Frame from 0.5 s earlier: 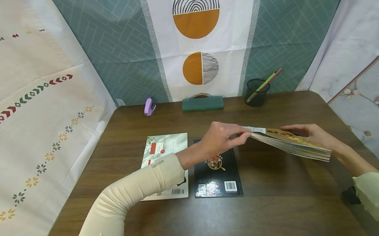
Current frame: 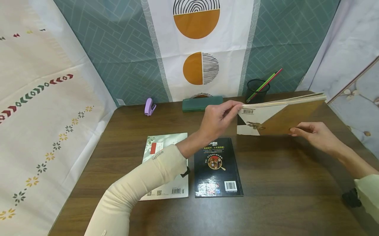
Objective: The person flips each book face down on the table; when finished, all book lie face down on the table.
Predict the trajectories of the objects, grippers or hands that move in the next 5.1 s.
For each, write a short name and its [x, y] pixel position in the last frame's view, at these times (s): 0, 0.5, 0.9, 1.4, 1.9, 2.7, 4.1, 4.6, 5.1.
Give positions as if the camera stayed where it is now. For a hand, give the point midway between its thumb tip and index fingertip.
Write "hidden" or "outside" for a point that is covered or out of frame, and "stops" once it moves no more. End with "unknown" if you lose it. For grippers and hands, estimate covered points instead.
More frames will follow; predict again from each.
large ochre and white art book: [277, 118] [274, 112] [273, 112] [267, 111] [264, 119] [266, 134] [269, 150] [266, 153] [266, 154]
left hand: [241, 107] [241, 101] [239, 103] [227, 113] [221, 136] [233, 165] [255, 185] stops
right hand: [290, 131] [294, 129] [295, 128] [302, 115] [303, 104] [288, 98] [269, 111] [265, 116] [264, 117]

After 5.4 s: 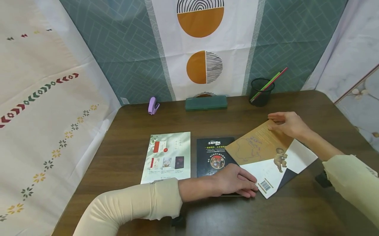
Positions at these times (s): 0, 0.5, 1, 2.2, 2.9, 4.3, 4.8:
large ochre and white art book: [271, 155] [270, 155] [270, 155] [273, 158] [276, 162] [280, 161] [279, 161]
left hand: [256, 185] [237, 147] [232, 149] [239, 160] [245, 172] [251, 182] [252, 183]
right hand: [268, 122] [278, 138] [295, 152] [303, 150] [302, 144] [291, 136] [290, 136]

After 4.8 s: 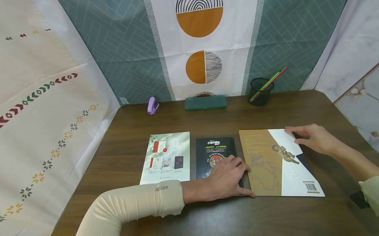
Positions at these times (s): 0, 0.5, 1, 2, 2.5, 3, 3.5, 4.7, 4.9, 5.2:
large ochre and white art book: [278, 161] [279, 161] [279, 161] [279, 161] [279, 161] [279, 160] [276, 160] [269, 159] stops
left hand: [251, 183] [252, 183] [249, 180] [178, 147] [175, 159] [175, 161] unknown
right hand: [289, 136] [288, 136] [285, 135] [262, 140] [260, 152] [258, 161] [255, 163] [249, 162] stops

